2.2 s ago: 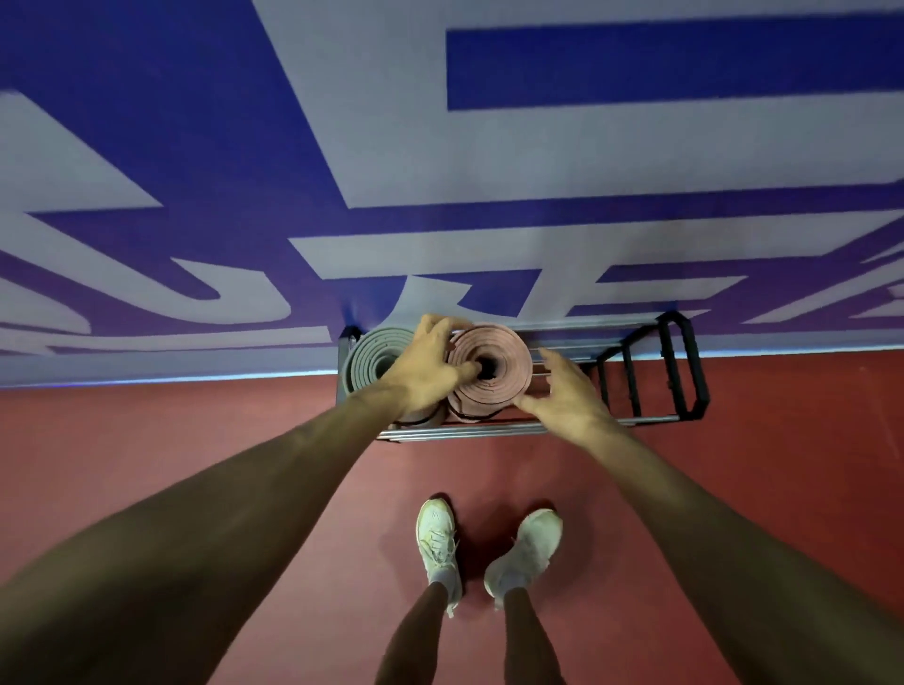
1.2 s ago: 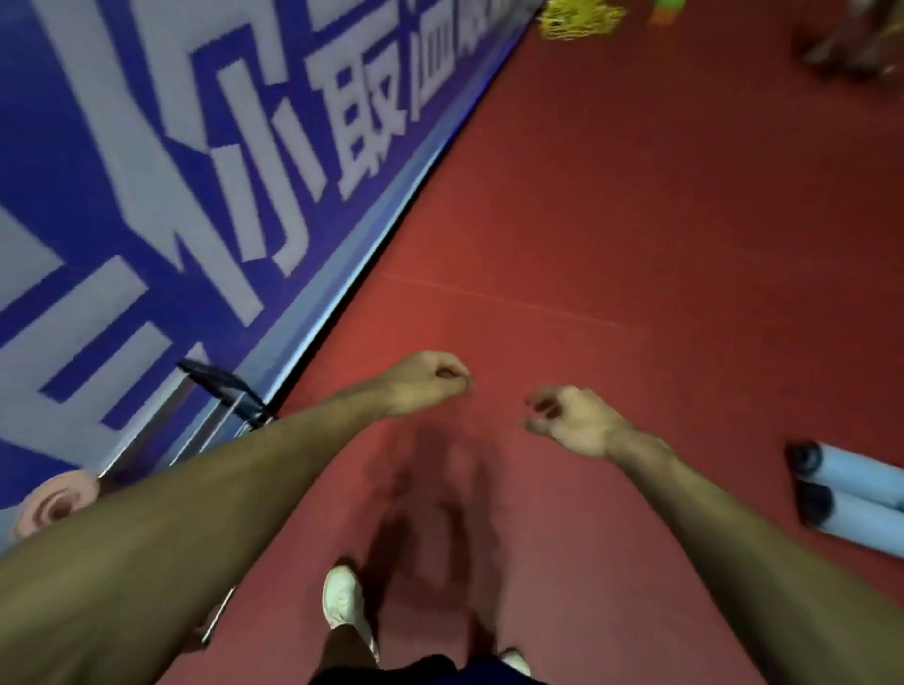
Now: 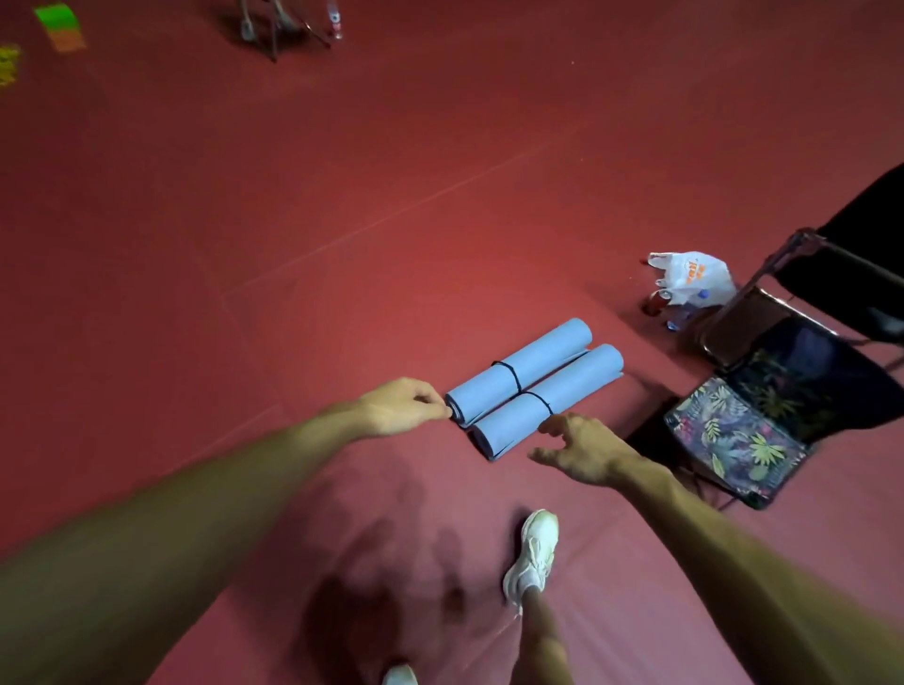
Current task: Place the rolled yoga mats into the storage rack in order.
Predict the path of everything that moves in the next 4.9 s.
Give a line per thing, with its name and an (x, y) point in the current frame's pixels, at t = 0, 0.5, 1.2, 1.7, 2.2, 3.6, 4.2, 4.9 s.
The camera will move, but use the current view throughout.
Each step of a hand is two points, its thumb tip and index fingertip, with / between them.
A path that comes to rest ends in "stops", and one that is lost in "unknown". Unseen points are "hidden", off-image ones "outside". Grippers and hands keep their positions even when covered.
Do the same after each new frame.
rolled light blue yoga mat: (547, 401) (547, 401) (547, 401) (552, 399) (564, 386) outside hidden hidden
left hand: (446, 412)/(446, 416) (559, 332)/(553, 342) (491, 421)/(482, 419) (493, 420)/(485, 420) (549, 373)/(533, 377) outside unknown
right hand: (526, 450)/(540, 428) (581, 368)/(584, 372) (495, 424)/(510, 433) (496, 419)/(519, 437) (556, 371)/(558, 388) outside unknown

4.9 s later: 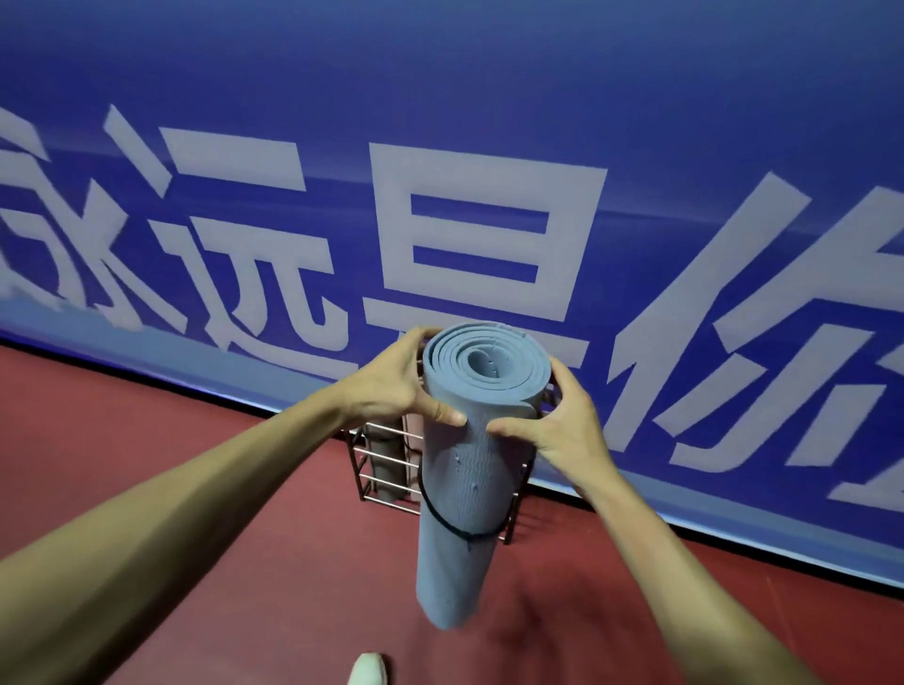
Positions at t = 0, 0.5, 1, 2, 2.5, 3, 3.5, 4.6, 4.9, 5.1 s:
rolled light blue yoga mat: (470, 466) (476, 322) (499, 293) (470, 387) (467, 412) (464, 434) stops
left hand: (463, 424)/(456, 341) (475, 285)/(476, 237) (492, 267)/(495, 226) (461, 367)/(471, 340) unknown
right hand: (484, 430)/(520, 352) (485, 279)/(522, 242) (505, 257)/(527, 228) (455, 366)/(478, 346) unknown

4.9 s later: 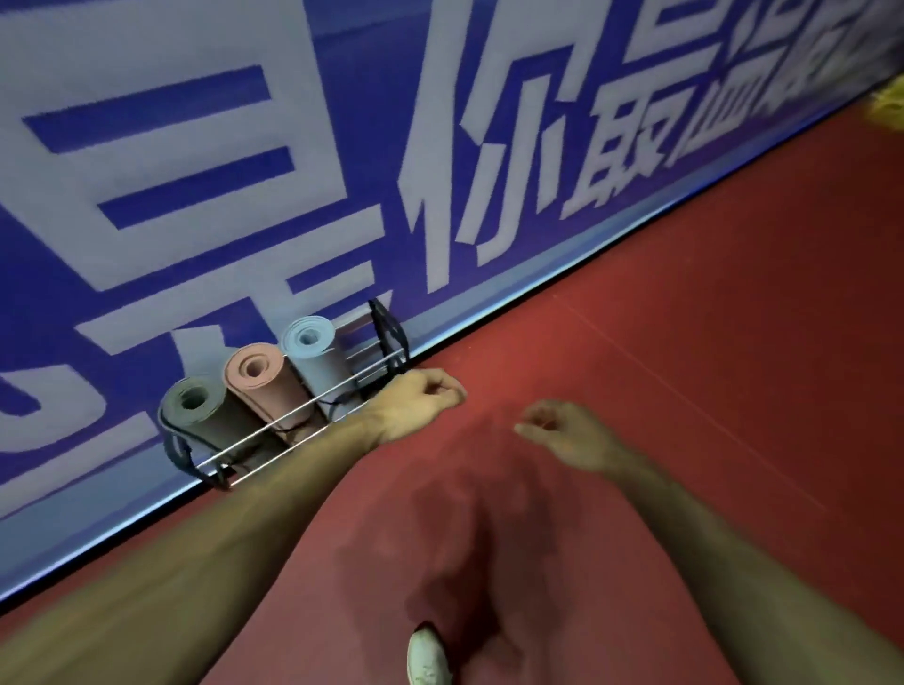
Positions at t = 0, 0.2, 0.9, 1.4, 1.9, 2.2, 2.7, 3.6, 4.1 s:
left hand: (469, 398)/(471, 404) (638, 484)/(640, 479) outside outside outside outside outside outside outside
right hand: (515, 432)/(524, 434) (688, 523)/(687, 507) outside outside outside outside outside outside outside

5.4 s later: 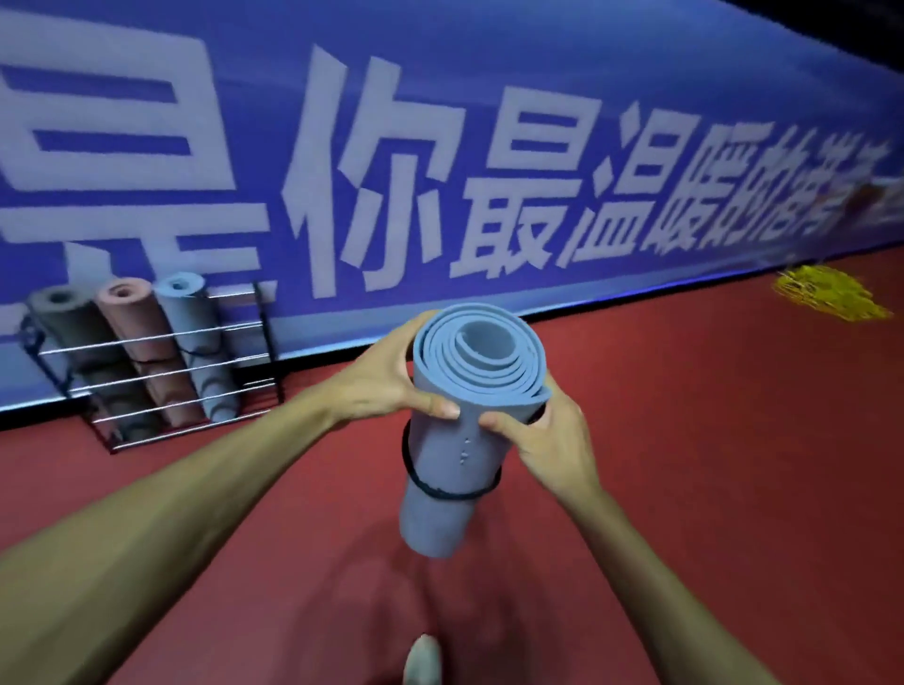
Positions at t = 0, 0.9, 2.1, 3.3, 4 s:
rolled light blue yoga mat: (463, 431) (129, 215) (201, 132) (166, 128) (186, 138)
left hand: (466, 416)/(471, 318) (132, 220)/(116, 172) (197, 136)/(192, 110) (181, 144)/(172, 109) (185, 147)/(189, 115)
right hand: (476, 420)/(505, 358) (144, 224)/(165, 176) (205, 135)/(223, 114) (164, 126)/(205, 99) (194, 142)/(220, 115)

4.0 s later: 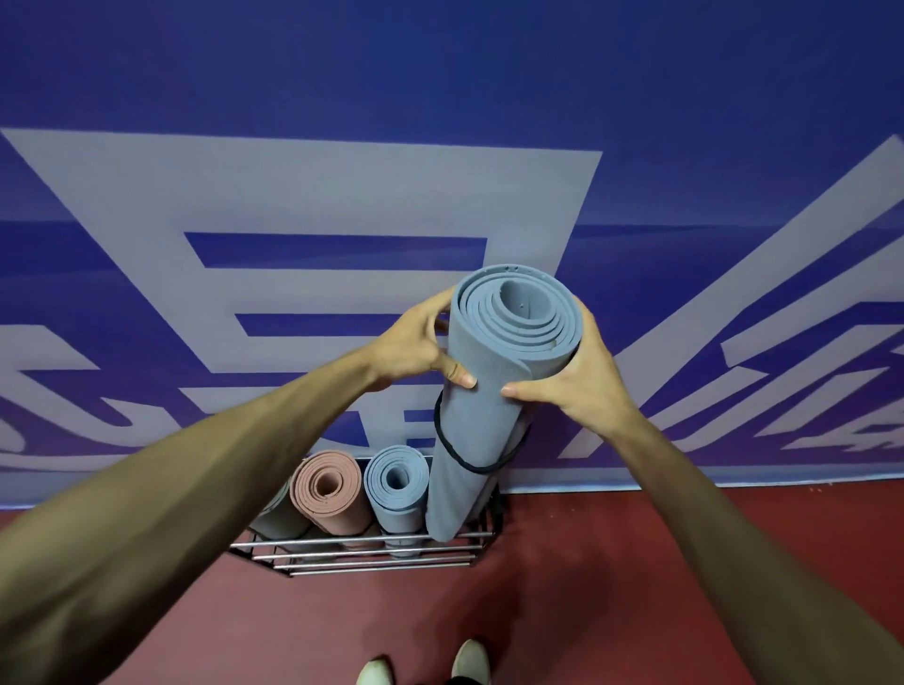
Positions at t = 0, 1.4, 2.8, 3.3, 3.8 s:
rolled light blue yoga mat: (489, 403) (469, 413) (480, 432) (473, 460) (468, 482)
left hand: (474, 390)/(488, 296) (446, 410)/(471, 309) (460, 458)/(467, 399) unknown
right hand: (499, 395)/(551, 297) (463, 420)/(541, 315) (472, 475)/(511, 406) unknown

